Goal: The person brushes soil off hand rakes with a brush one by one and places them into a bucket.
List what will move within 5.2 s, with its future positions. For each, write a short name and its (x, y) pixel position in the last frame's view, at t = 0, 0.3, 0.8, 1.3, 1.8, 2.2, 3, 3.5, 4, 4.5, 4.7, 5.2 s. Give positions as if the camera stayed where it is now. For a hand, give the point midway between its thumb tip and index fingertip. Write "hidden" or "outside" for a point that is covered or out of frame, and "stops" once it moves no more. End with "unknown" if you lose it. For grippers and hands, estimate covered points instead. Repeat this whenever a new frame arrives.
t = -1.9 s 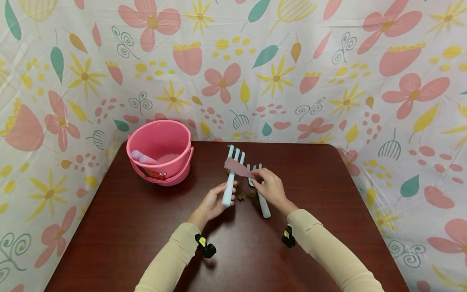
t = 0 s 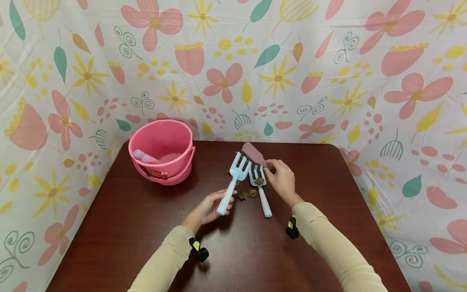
light blue hand rake: (233, 182) (232, 181) (230, 179) (230, 178) (232, 178) (231, 179) (226, 174) (225, 169) (219, 161) (200, 147) (190, 142) (169, 133)
pink brush: (257, 156) (253, 158) (244, 168) (243, 168) (251, 162) (257, 155) (264, 156) (265, 159) (265, 162) stops
left hand: (239, 193) (239, 191) (236, 188) (237, 187) (237, 188) (236, 189) (230, 185) (225, 180) (215, 169) (195, 152) (186, 148) (163, 139)
right hand: (273, 165) (270, 168) (261, 176) (260, 176) (266, 171) (273, 166) (281, 164) (281, 167) (282, 170) stops

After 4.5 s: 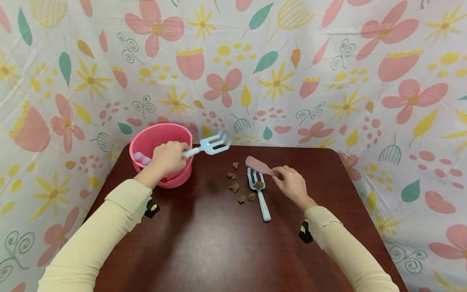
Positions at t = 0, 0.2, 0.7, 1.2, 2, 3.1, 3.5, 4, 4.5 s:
light blue hand rake: (199, 149) (190, 144) (169, 136) (156, 138) (161, 147) (161, 156) stops
left hand: (194, 155) (185, 150) (163, 141) (151, 142) (157, 147) (168, 156) (163, 146) (172, 143) (197, 144)

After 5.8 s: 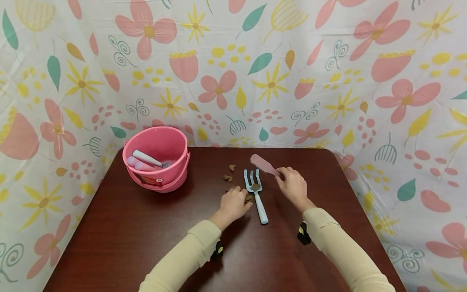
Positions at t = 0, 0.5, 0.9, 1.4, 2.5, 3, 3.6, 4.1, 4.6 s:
light blue hand rake: (257, 195) (257, 195) (258, 196) (256, 195) (253, 195) (249, 189) (240, 185) (237, 185) (233, 185)
pink brush: (267, 166) (269, 164) (270, 166) (268, 168) (268, 170) (267, 169) (260, 173) (251, 179) (247, 181)
left hand: (257, 199) (266, 202) (270, 205) (264, 204) (256, 202) (251, 198) (241, 194) (235, 192) (229, 193)
right hand: (284, 174) (286, 172) (286, 174) (285, 175) (285, 176) (285, 176) (277, 181) (270, 185) (266, 187)

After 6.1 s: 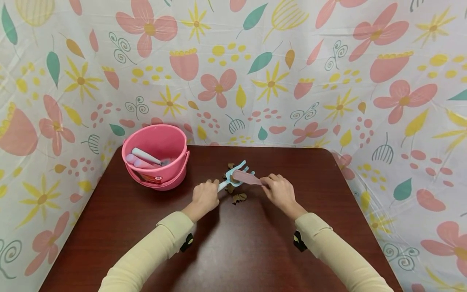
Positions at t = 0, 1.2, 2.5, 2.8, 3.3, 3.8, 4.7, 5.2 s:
pink brush: (249, 178) (243, 178) (243, 175) (237, 180) (247, 176) (255, 167) (265, 161) (264, 160)
right hand: (269, 183) (262, 182) (263, 180) (257, 185) (265, 183) (273, 175) (281, 170) (281, 170)

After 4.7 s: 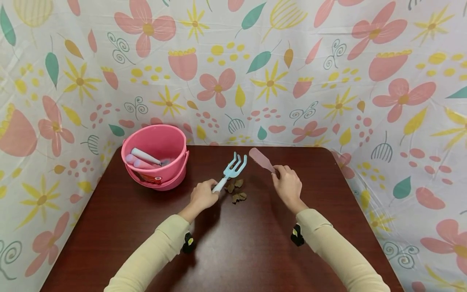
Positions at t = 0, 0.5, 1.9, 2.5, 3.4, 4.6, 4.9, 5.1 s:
pink brush: (264, 161) (263, 160) (246, 165) (240, 170) (250, 165) (246, 166) (242, 171) (241, 173)
left hand: (226, 188) (230, 187) (238, 187) (237, 187) (239, 192) stops
right hand: (281, 170) (280, 169) (263, 174) (257, 178) (265, 173) (263, 176) (259, 179) (258, 181)

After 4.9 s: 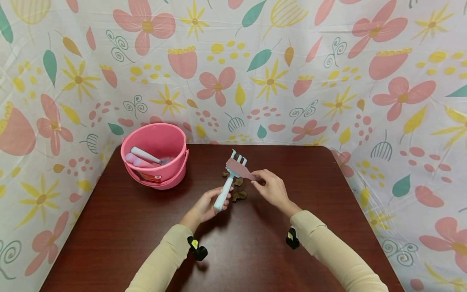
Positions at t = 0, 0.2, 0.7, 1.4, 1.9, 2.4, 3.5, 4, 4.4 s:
light blue hand rake: (230, 179) (230, 180) (230, 180) (232, 181) (229, 180) (223, 176) (217, 164) (206, 153) (191, 145)
pink brush: (242, 170) (241, 172) (243, 170) (253, 160) (259, 159) (261, 162) (260, 167) stops
left hand: (236, 190) (236, 189) (236, 190) (237, 192) (233, 192) (227, 188) (215, 173) (202, 161) (187, 151)
right hand: (260, 178) (258, 180) (260, 177) (269, 170) (276, 169) (278, 171) (277, 174) stops

